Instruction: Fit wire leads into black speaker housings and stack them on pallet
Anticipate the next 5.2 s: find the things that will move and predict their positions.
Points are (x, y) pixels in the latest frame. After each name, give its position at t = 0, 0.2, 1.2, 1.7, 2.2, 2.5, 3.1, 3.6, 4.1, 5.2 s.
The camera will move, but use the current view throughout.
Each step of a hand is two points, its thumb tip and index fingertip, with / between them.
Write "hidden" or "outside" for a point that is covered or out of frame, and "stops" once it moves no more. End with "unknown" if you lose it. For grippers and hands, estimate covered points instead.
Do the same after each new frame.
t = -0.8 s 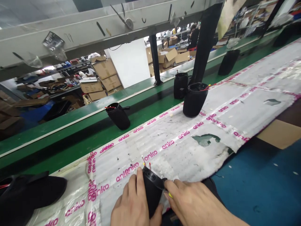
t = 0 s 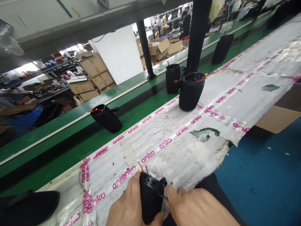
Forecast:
small yellow-and-black-handled knife: (166, 200) (165, 199) (165, 200) (163, 198) (166, 196) (170, 195) (166, 198) (174, 194) (164, 194) hidden
left hand: (149, 212)/(139, 174) (148, 208)/(137, 172) (149, 208)/(136, 173) (150, 205)/(135, 174) unknown
right hand: (182, 204)/(171, 202) (178, 202)/(170, 201) (170, 199)/(167, 205) (181, 206)/(168, 200) (165, 194)/(165, 201) (169, 193)/(170, 201) (170, 200)/(167, 205) (172, 195)/(172, 200) (177, 195)/(173, 198) (178, 197)/(172, 197)

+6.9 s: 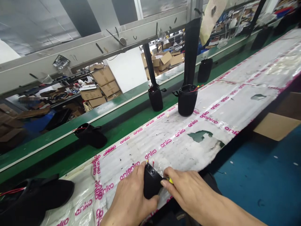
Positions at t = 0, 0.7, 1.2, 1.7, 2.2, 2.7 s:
black speaker housing with wire leads: (151, 182) (142, 181) (148, 180) (149, 180) (148, 178) (147, 176)
small yellow-and-black-handled knife: (169, 180) (167, 178) (166, 181) (164, 181) (159, 179) (157, 175)
left hand: (151, 196)/(145, 162) (146, 186)/(136, 160) (150, 183)/(139, 162) (150, 182)/(139, 162) (150, 180)/(139, 162) (149, 177)/(140, 161)
right hand: (165, 180)/(165, 179) (166, 182)/(160, 177) (168, 183)/(162, 178) (165, 182)/(162, 181) (166, 184)/(162, 184) (165, 182)/(159, 176)

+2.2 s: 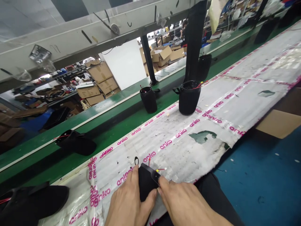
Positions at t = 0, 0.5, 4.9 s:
black speaker housing with wire leads: (146, 185) (146, 182) (171, 102)
black speaker housing with wire leads: (77, 143) (77, 143) (151, 182)
left hand: (149, 188)/(137, 166) (148, 184)/(138, 165) (159, 174)/(134, 146)
right hand: (167, 190)/(162, 191) (165, 189)/(158, 181) unknown

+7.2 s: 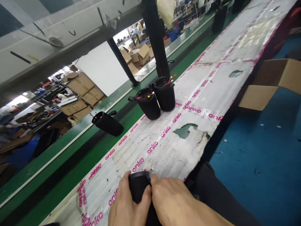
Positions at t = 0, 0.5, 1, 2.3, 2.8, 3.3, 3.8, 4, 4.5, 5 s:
black speaker housing with wire leads: (141, 195) (141, 201) (132, 204) (138, 199) (137, 198) (137, 198) (139, 198) (139, 197) (134, 198) (130, 203)
small yellow-and-black-handled knife: hidden hidden (161, 201) (144, 189) (146, 192) (149, 192) (148, 189) (147, 187) (147, 199) (144, 193)
left hand: (142, 183)/(128, 172) (144, 190)/(133, 174) (137, 193)/(124, 173) (140, 197)/(125, 175) (139, 193)/(124, 173) (140, 196)/(124, 174) (142, 195)/(126, 174) (141, 193)/(127, 175) (137, 193)/(124, 173) (132, 209)/(123, 173)

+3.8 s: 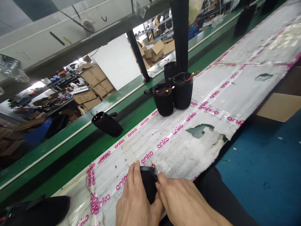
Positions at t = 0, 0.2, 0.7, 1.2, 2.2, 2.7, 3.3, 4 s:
black speaker housing with wire leads: (149, 186) (148, 185) (143, 185) (139, 190) stops
small yellow-and-black-handled knife: (157, 180) (156, 178) (156, 189) (153, 183) (148, 178) hidden hidden hidden
left hand: (151, 184)/(137, 163) (150, 182)/(137, 164) (147, 181)/(135, 161) (141, 195)/(134, 161) (144, 189)/(134, 161) (145, 191)/(133, 161) (141, 187)/(133, 162) (144, 191)/(132, 162)
right hand: (167, 188)/(161, 188) (170, 187)/(161, 184) (159, 186)/(156, 185) (153, 182)/(154, 186) (163, 199)/(149, 175) (163, 201)/(151, 187) (163, 200)/(149, 184) (148, 183)/(149, 185)

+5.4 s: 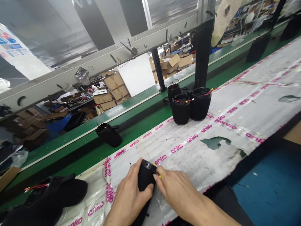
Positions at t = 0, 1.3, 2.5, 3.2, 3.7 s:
black speaker housing with wire leads: (145, 183) (149, 182) (140, 181) (128, 189) (130, 184)
small yellow-and-black-handled knife: (159, 176) (156, 173) (150, 170) (152, 173) (144, 168)
left hand: (148, 183)/(142, 159) (151, 186)/(144, 161) (143, 180)/(138, 158) (134, 175)/(130, 157) (131, 174)/(130, 157)
right hand: (159, 174)/(159, 180) (160, 174)/(159, 178) (153, 171)/(154, 176) (153, 169)/(156, 176) (146, 169)/(147, 173)

